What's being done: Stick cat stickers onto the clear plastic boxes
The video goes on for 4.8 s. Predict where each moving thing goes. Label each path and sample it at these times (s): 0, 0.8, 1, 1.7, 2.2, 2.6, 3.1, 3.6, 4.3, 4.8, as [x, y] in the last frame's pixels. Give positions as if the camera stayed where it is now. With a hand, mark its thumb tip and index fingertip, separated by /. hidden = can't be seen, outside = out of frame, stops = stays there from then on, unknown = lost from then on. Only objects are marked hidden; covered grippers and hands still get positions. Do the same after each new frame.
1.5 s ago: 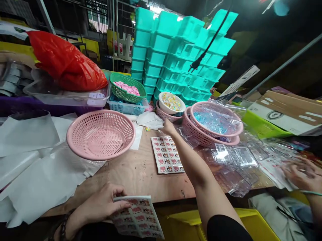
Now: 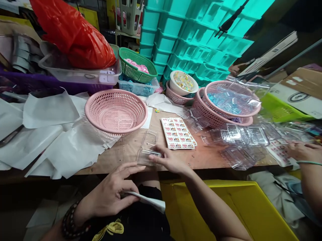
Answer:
cat sticker sheet: [146, 200] [149, 191] [150, 192] [151, 185] [152, 199] [149, 217] [140, 200] [146, 177] [148, 174] [149, 174]
cat sticker: hidden hidden hidden hidden hidden [158, 188] [169, 173] [144, 152] [142, 152] [146, 155]
left hand: [134, 194]/[137, 197] [141, 187]/[141, 187] [141, 188]/[141, 188] [144, 184]/[145, 183] [147, 188]/[145, 184] [147, 189]/[143, 190] [135, 176]/[133, 182] [134, 176]/[138, 177] [135, 174]/[139, 175] [137, 172]/[138, 176]
right hand: [149, 155]/[150, 152] [153, 135]/[151, 131] [151, 137]/[147, 136] [153, 191]/[151, 182] [162, 187]/[162, 185] [168, 189]/[162, 191] [172, 175]/[169, 174] [146, 149]/[152, 151] [144, 147]/[151, 151] [154, 151]/[157, 143]

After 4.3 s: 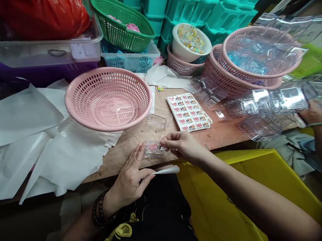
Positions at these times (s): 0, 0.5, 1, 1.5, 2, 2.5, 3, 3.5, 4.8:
cat sticker sheet: [165, 171] [166, 171] [167, 196] [170, 194] [180, 206] [161, 236] outside outside outside
clear plastic box: [156, 121] [156, 121] [156, 121] [156, 121] [156, 121] [193, 160] [176, 172] [181, 183] [177, 179]
cat sticker: hidden hidden hidden [164, 173] [183, 112] [283, 152] [262, 210] [189, 199] [184, 190]
left hand: [150, 173]/[155, 172] [152, 172]/[154, 174] [160, 180]/[158, 170] [172, 182]/[164, 169] [161, 194]/[162, 199] [153, 168]/[171, 173] [173, 187]/[179, 172] [178, 204]/[177, 168] [174, 198]/[172, 168]
right hand: [156, 143]/[165, 144] [168, 145]/[170, 133] [172, 186]/[171, 178] [183, 177]/[176, 178] [173, 117]/[181, 101] [207, 154]/[293, 174] [239, 214]/[271, 218] [215, 214]/[207, 202] [201, 205]/[201, 193]

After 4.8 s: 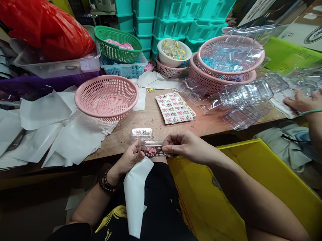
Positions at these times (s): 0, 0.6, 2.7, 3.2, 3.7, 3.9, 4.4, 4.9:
cat sticker sheet: [136, 194] [138, 192] [169, 193] [185, 156] [180, 151] [182, 153] [155, 162] [156, 160]
clear plastic box: [141, 135] [141, 135] [298, 168] hidden hidden hidden hidden hidden
clear plastic box: [153, 149] [151, 148] [294, 163] hidden hidden hidden hidden hidden
cat sticker: [141, 133] [141, 133] [303, 166] hidden hidden hidden hidden hidden
cat sticker: [153, 151] [152, 150] [289, 171] hidden hidden hidden hidden hidden
left hand: [144, 152]/[151, 143] [149, 148]/[150, 143] [181, 151]/[179, 156] [178, 126]/[166, 126] [165, 122]/[158, 123] [161, 124]/[155, 125] [164, 153]/[160, 135] [161, 150]/[151, 153]
right hand: [158, 151]/[165, 151] [158, 149]/[164, 145] [273, 156]/[268, 156] unknown

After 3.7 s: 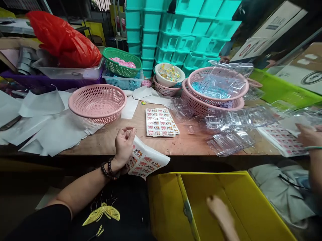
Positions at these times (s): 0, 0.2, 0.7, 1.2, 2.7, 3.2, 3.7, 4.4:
cat sticker sheet: [145, 159] [145, 161] [117, 164] [120, 163] hidden [94, 154] [104, 172] [98, 173]
clear plastic box: hidden hidden hidden hidden [125, 122] [120, 131] [124, 136] [119, 133]
clear plastic box: hidden hidden hidden hidden [130, 121] [124, 128] [128, 131] [131, 129]
clear plastic box: hidden hidden hidden hidden [127, 119] [122, 124] [126, 125] [124, 127]
left hand: [136, 128]/[132, 129] [131, 129]/[128, 130] [126, 156]/[127, 139] [128, 154]/[119, 156] unknown

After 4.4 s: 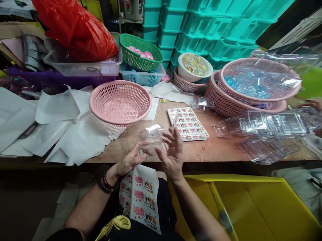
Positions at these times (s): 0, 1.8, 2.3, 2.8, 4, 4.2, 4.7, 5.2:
cat sticker sheet: [140, 197] [143, 187] [161, 186] [171, 187] [155, 177] [155, 169] [138, 180] [135, 181]
clear plastic box: [153, 133] [153, 133] [153, 133] [153, 133] [153, 133] [153, 133] [155, 140] [158, 145]
cat sticker: hidden hidden hidden hidden [158, 167] [178, 133] hidden hidden
left hand: [145, 154]/[150, 142] [150, 163]/[149, 141] [162, 158]/[156, 151] [178, 172]/[165, 148] [157, 166]/[156, 166] [146, 172]/[145, 169] [149, 136]/[153, 153] [151, 141]/[153, 153]

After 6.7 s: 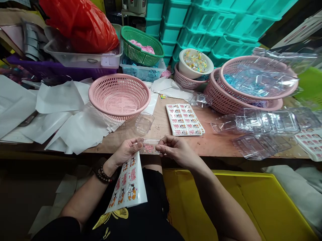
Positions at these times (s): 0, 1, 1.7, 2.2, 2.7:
cat sticker sheet: [129, 185] [139, 182] [157, 160] [153, 162] [144, 168]
clear plastic box: [150, 147] [287, 188] hidden hidden hidden
cat sticker: [150, 149] [291, 182] hidden hidden hidden
left hand: [143, 144]/[148, 141] [154, 142]/[151, 144] [147, 132]/[135, 145] [137, 132]/[130, 148] [147, 163]/[144, 163]
right hand: [153, 146]/[159, 148] [262, 175]/[271, 177] unknown

